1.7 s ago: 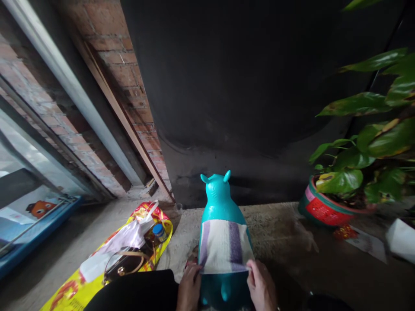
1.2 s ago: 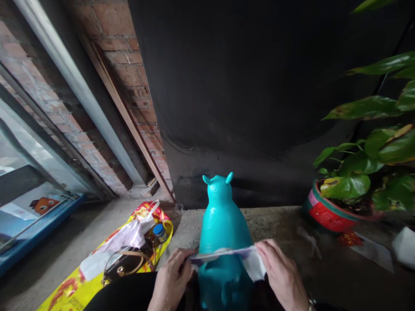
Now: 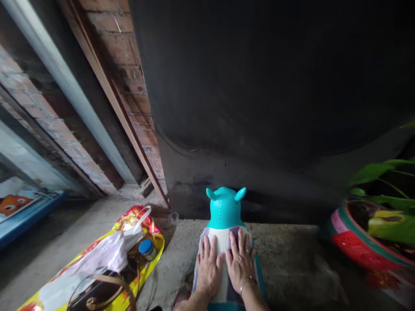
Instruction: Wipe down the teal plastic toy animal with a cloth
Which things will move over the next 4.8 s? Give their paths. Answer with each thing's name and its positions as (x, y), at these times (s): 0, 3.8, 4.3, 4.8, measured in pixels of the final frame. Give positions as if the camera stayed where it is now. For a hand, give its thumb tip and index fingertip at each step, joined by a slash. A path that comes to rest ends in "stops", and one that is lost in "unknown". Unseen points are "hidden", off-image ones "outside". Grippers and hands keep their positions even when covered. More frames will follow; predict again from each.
white and purple striped cloth: (224, 259) (226, 257) (230, 288) (223, 261)
left hand: (217, 254)/(211, 237) (227, 267)/(225, 245) (226, 307)/(220, 277) (217, 269)/(211, 250)
right hand: (229, 249)/(230, 232) (240, 251)/(240, 241) unknown

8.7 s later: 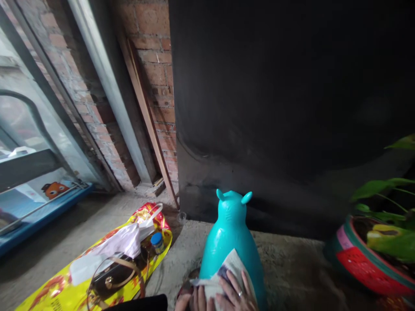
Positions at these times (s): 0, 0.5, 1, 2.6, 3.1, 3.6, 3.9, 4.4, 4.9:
white and purple striped cloth: (222, 281) (224, 256) (227, 277) (232, 246) (238, 276) (232, 265) (231, 266) (229, 276) (227, 256)
right hand: (223, 308)/(216, 296) (226, 278)/(221, 254) (230, 284)/(239, 264) (242, 232)/(245, 225) unknown

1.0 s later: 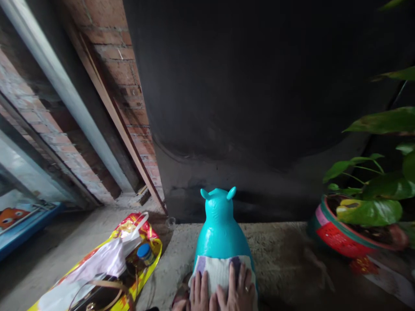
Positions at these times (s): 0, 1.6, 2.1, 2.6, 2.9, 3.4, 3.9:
white and purple striped cloth: (220, 276) (223, 244) (231, 273) (224, 263) (223, 264) (222, 275) (219, 256)
left hand: (207, 290)/(203, 273) (223, 249)/(219, 233) (228, 295)/(229, 269) (219, 271)/(218, 253) (217, 271)/(215, 253) (215, 290)/(211, 269) (210, 267)/(206, 252)
right hand: (224, 282)/(231, 261) (232, 229)/(235, 221) unknown

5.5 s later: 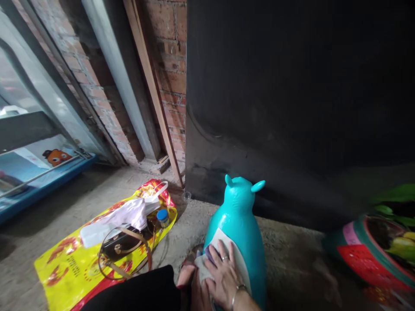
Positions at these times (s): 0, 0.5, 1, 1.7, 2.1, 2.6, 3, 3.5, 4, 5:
white and purple striped cloth: (220, 261) (226, 257) (239, 278) (242, 256) (239, 273) (236, 244) (237, 239) (234, 252) (233, 242) (226, 255)
right hand: (203, 283)/(201, 259) (222, 272)/(219, 251) outside (259, 246)/(260, 240) (243, 300)/(255, 282) (239, 238)/(246, 227) (241, 240)/(247, 228) (237, 250)/(242, 236) (237, 248)/(241, 233) (222, 264)/(217, 246)

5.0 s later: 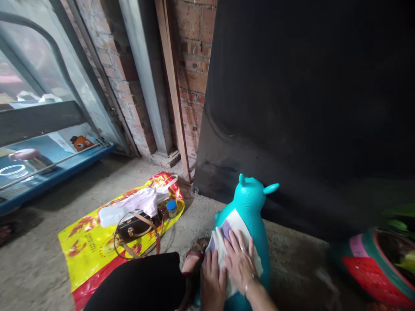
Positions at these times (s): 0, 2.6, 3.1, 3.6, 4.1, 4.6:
white and purple striped cloth: (230, 249) (241, 232) (242, 229) (239, 248) (238, 234) (236, 242)
left hand: (221, 265)/(215, 251) (236, 239)/(234, 224) (236, 238)/(236, 222) unknown
right hand: (226, 256)/(223, 239) (245, 229)/(253, 221) (248, 232)/(254, 228) (241, 251)/(250, 243) (241, 237)/(250, 230) (239, 250)/(240, 236)

